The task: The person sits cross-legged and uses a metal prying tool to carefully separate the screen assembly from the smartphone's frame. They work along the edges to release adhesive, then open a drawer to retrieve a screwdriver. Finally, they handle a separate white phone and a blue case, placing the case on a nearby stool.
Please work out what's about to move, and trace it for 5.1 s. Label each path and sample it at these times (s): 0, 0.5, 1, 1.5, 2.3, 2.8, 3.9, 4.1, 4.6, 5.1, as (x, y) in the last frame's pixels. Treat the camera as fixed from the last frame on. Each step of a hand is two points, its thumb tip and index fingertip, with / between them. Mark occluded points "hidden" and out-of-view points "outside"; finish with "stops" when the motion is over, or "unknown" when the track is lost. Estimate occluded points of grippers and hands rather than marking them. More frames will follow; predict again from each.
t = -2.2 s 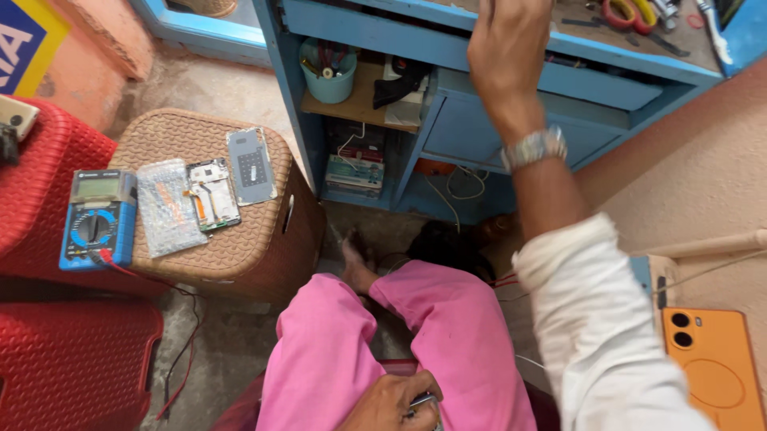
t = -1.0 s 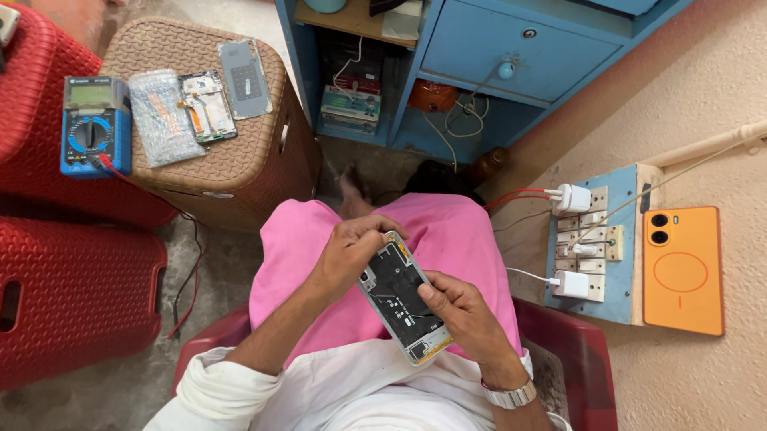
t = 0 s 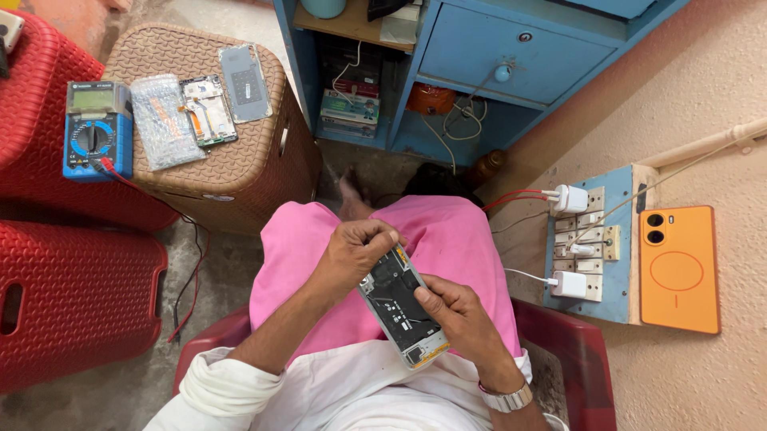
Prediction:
opened smartphone with black interior: (401, 305) (405, 305) (409, 305) (405, 301) (402, 283) (399, 286) (399, 285) (401, 285) (401, 286) (393, 290)
left hand: (392, 234)/(403, 245) (386, 245)/(398, 249) (397, 243)/(395, 252) (393, 237)/(391, 247) (384, 232)/(387, 223) (389, 246)/(385, 232) (387, 246)/(384, 238) (388, 250)/(386, 234) (385, 249)/(386, 239) (385, 253)/(380, 243)
right hand: (420, 293)/(401, 283) (419, 295)/(400, 285) (419, 293)/(400, 283) (414, 288)/(395, 282) (414, 281)/(400, 273) (410, 282)/(407, 268) stops

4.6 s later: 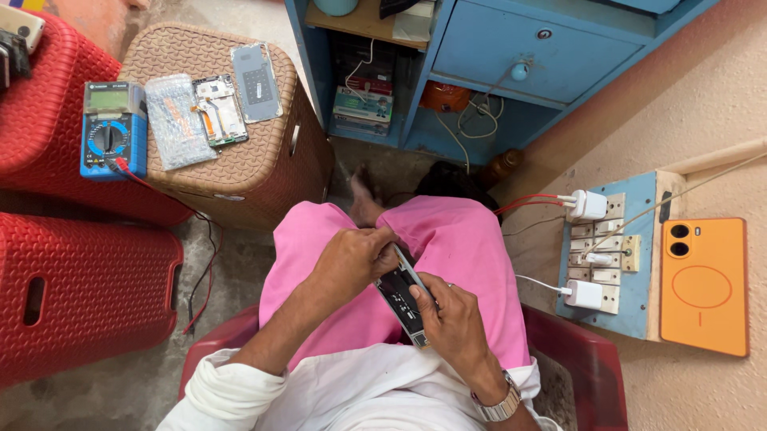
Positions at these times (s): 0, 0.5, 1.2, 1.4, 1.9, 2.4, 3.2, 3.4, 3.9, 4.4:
opened smartphone with black interior: (405, 295) (396, 298) (294, 180) (186, 137) (186, 124) (228, 89) stops
blue wooden drawer: (530, 54) (530, 54) (530, 54) (530, 54) (526, 67) (524, 87) (525, 70) (528, 69) stops
left hand: (392, 252)/(392, 241) (391, 256)/(386, 245) (290, 169)/(277, 145) (172, 118)/(158, 100) (164, 107)/(154, 94) (234, 106)/(219, 91) (437, 116)/(433, 95) (437, 119)/(434, 98) stops
right hand: (413, 287)/(415, 277) (410, 287)/(411, 276) (399, 211)/(396, 192) (472, 149)/(474, 134) (506, 80)/(523, 79) (497, 123)/(511, 122) (524, 72)/(523, 72) (513, 87)/(512, 91) (509, 75)/(515, 95) (507, 76)/(517, 105)

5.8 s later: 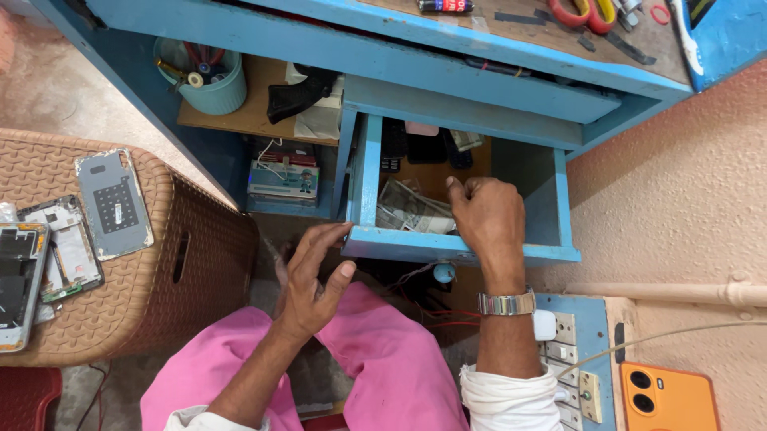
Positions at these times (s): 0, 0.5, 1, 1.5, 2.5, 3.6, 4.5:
blue wooden drawer: (458, 225) (465, 227) (467, 228) (476, 233) (491, 232) (450, 168) (450, 168)
left hand: (354, 264)/(348, 225) (353, 264)/(347, 225) (353, 264)/(347, 226) (355, 260)/(347, 225) (352, 257)/(343, 218) (356, 255)/(355, 232) (358, 270)/(359, 265)
right hand: (449, 179)/(463, 213) (447, 182)/(463, 218) (446, 182)/(465, 223) (449, 182)/(462, 216) (457, 167)/(463, 180) (359, 346)/(378, 314) (359, 334)/(378, 321)

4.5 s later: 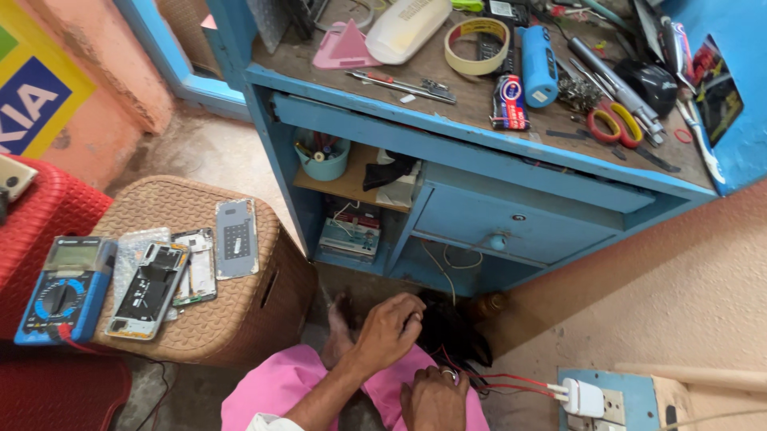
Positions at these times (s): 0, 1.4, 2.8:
left hand: (415, 318)/(417, 313) (423, 337)/(416, 345) (409, 329)/(390, 336)
right hand: (403, 386)/(422, 377) (371, 351)/(404, 308) (370, 353)/(375, 335)

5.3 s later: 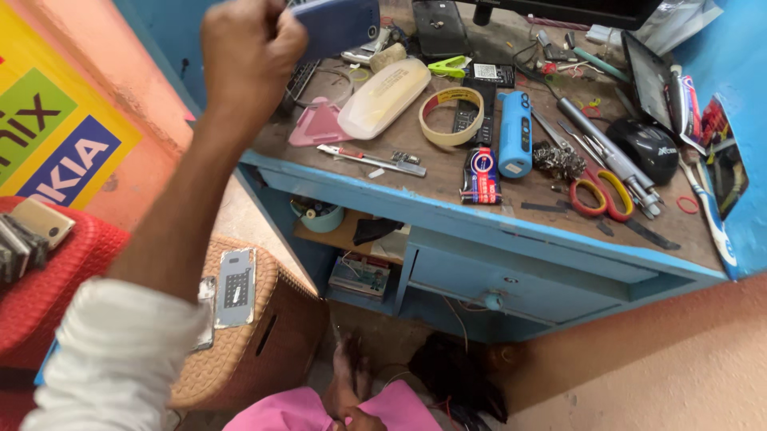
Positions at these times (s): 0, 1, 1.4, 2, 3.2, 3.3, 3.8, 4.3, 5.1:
white keypad phone: (333, 25) (388, 391) (385, 388) (376, 399) (379, 409) (379, 411) (378, 414) (379, 410) (360, 376)
blue phone back cover: (333, 28) (398, 394) (395, 392) (387, 396) (379, 412) (379, 414) (379, 417) (381, 414) (392, 408)
left hand: (290, 21)/(283, 32) (373, 429)/(368, 400) (374, 427)/(368, 376) (379, 422)/(382, 382) (374, 407)/(391, 402) (374, 407)/(391, 402) (376, 408)/(391, 414) (378, 401)/(394, 402) (346, 366)/(378, 368)

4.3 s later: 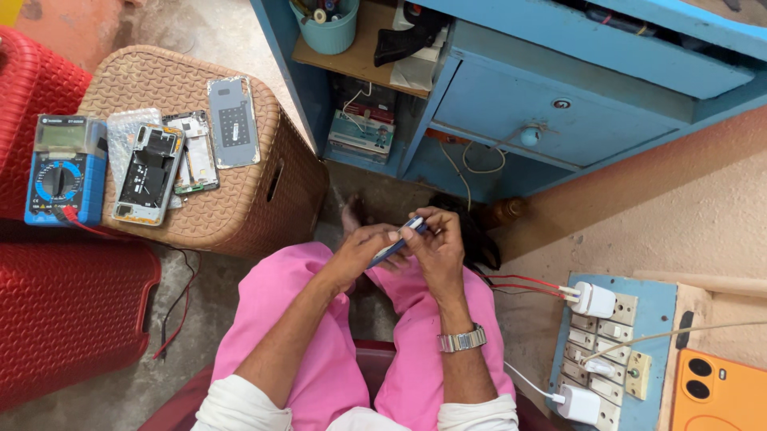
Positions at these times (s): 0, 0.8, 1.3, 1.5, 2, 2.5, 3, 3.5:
white keypad phone: (394, 242) (371, 213) (362, 213) (365, 214) (364, 213) (364, 213) (365, 213) (351, 211)
blue phone back cover: (397, 245) (410, 237) (444, 253) (444, 254) (442, 256) (436, 258) (434, 257) (416, 254)
left hand: (393, 233)/(406, 237) (357, 202)/(389, 206) (339, 199)/(386, 195) (340, 197)/(388, 192) (337, 197)/(387, 189) (340, 200)/(387, 189) (340, 201)/(387, 188) (332, 202)/(369, 185)
right hand: (406, 233)/(425, 222) (434, 223)/(442, 205) (474, 222)/(454, 206) (470, 222)/(451, 205) (466, 222)/(446, 205) (461, 222)/(441, 207) (457, 223)/(437, 207) (444, 223)/(432, 207)

